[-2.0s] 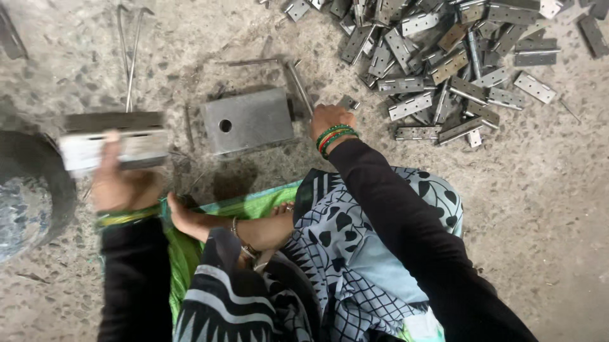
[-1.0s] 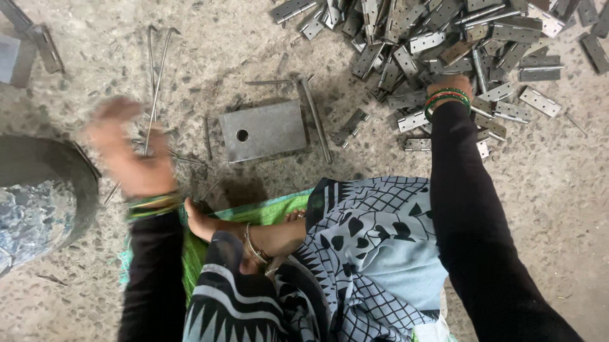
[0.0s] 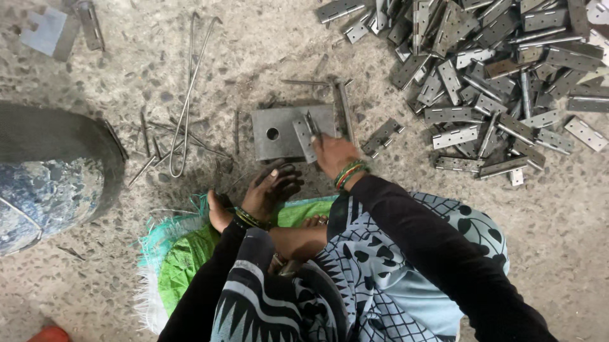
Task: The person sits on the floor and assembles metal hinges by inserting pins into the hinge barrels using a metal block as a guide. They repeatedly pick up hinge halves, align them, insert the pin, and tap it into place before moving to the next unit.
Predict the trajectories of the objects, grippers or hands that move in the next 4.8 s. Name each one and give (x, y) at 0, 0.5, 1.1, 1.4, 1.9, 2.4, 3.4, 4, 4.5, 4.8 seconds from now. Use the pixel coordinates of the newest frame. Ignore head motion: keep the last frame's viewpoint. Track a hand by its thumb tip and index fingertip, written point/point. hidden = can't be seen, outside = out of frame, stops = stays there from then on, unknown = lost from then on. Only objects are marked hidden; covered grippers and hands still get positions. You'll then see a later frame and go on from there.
steel hinge: (307, 136) (280, 182) (271, 181) (269, 183) (263, 180) (265, 190) hidden hidden hidden hidden
steel hinge: hidden hidden (339, 98) (323, 110) (292, 148) (284, 170) hidden hidden hidden hidden
dark steel hinge: (409, 70) (409, 70) (409, 70) (409, 70) (409, 70) (409, 70) (362, 79) (311, 99) (281, 163) (279, 152)
left hand: (273, 171)/(283, 158) (282, 189)/(285, 171) (276, 169)/(285, 168) (274, 170)/(287, 170) (271, 174)/(280, 168) (270, 176)/(272, 168) (263, 167)/(273, 167) (263, 168)/(275, 167) (270, 173)/(272, 167) (262, 176)/(270, 167)
right hand: (311, 138)/(320, 132) (425, 42)/(457, 24) (348, 93)/(355, 94) (325, 119)/(330, 124) (296, 157)/(310, 161) (292, 163)/(294, 162) (367, 85)/(370, 67) (324, 118)/(323, 116) (286, 170)/(296, 165) (284, 169)/(293, 162)

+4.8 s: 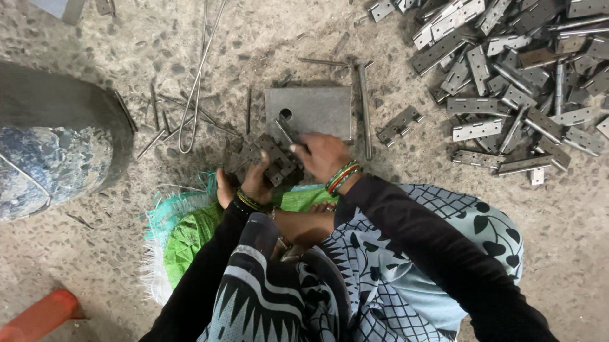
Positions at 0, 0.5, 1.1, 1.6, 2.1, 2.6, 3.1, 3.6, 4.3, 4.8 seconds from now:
dark steel hinge: (440, 51) (434, 42) (342, 65) (314, 104) (290, 156) hidden hidden hidden hidden hidden
grey steel hinge: (455, 76) (455, 76) (455, 76) (455, 76) (436, 68) (418, 60) (319, 93) (281, 134) (289, 143) hidden
bunch of steel hinges: (272, 161) (276, 162) (284, 164) (284, 162) (273, 156) (277, 156) (274, 160) (279, 161) (272, 146) (279, 151)
left hand: (269, 159)/(277, 150) (275, 160)/(278, 157) (279, 155)/(285, 155) (275, 156)/(284, 154) (274, 153)/(280, 149) (282, 154)/(285, 150) (271, 148)/(281, 149) (272, 148)/(279, 145) (272, 149)/(277, 143) (276, 151)/(282, 147)
right hand: (291, 153)/(301, 147) (438, 72)/(429, 44) (348, 74)/(337, 43) (327, 113)/(336, 98) (431, 61)/(453, 53) (417, 59)/(428, 62) (332, 94)/(335, 97) (297, 145)/(312, 142) (293, 178)/(290, 148) (470, 107)/(475, 80)

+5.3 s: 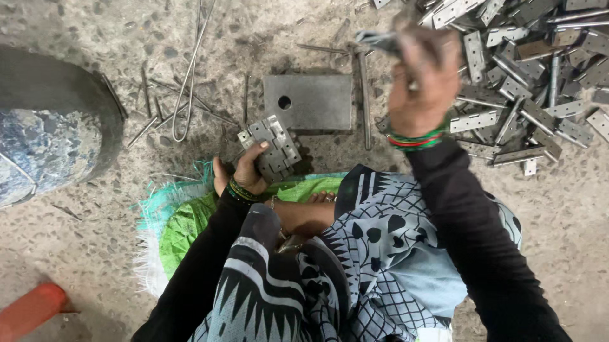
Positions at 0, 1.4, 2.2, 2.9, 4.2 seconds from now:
grey steel hinge: (383, 41) (277, 144) hidden hidden hidden
shiny steel hinge: (473, 122) (473, 122) (424, 105) (416, 21) (268, 150)
left hand: (263, 143)/(273, 137) (271, 152)/(272, 145) (275, 149)/(279, 139) (266, 145)/(273, 140) (267, 150)/(270, 143)
right hand: (397, 55)/(391, 36) (295, 137)/(300, 129) (414, 119)/(414, 110) (425, 63)/(418, 43) (288, 146)/(293, 144)

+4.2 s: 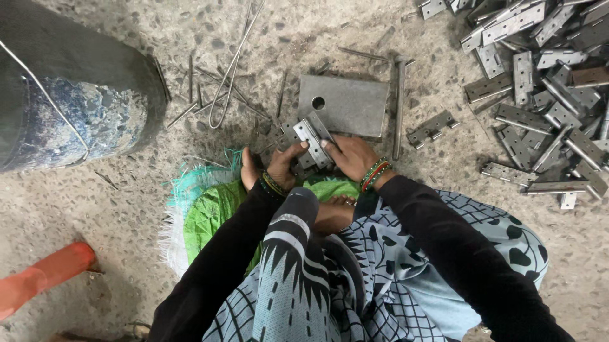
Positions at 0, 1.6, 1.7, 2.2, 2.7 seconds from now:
metal rod hammer: (400, 109) (382, 100) (374, 118) (385, 108) (369, 106)
bunch of steel hinges: (306, 144) (361, 108) (363, 119) (359, 110) (358, 107)
left hand: (303, 144)/(306, 138) (371, 127)/(370, 97) stops
right hand: (326, 143)/(329, 142) (411, 126)/(422, 127) (392, 137)/(395, 144) (390, 142)/(393, 155) (379, 141)/(382, 155)

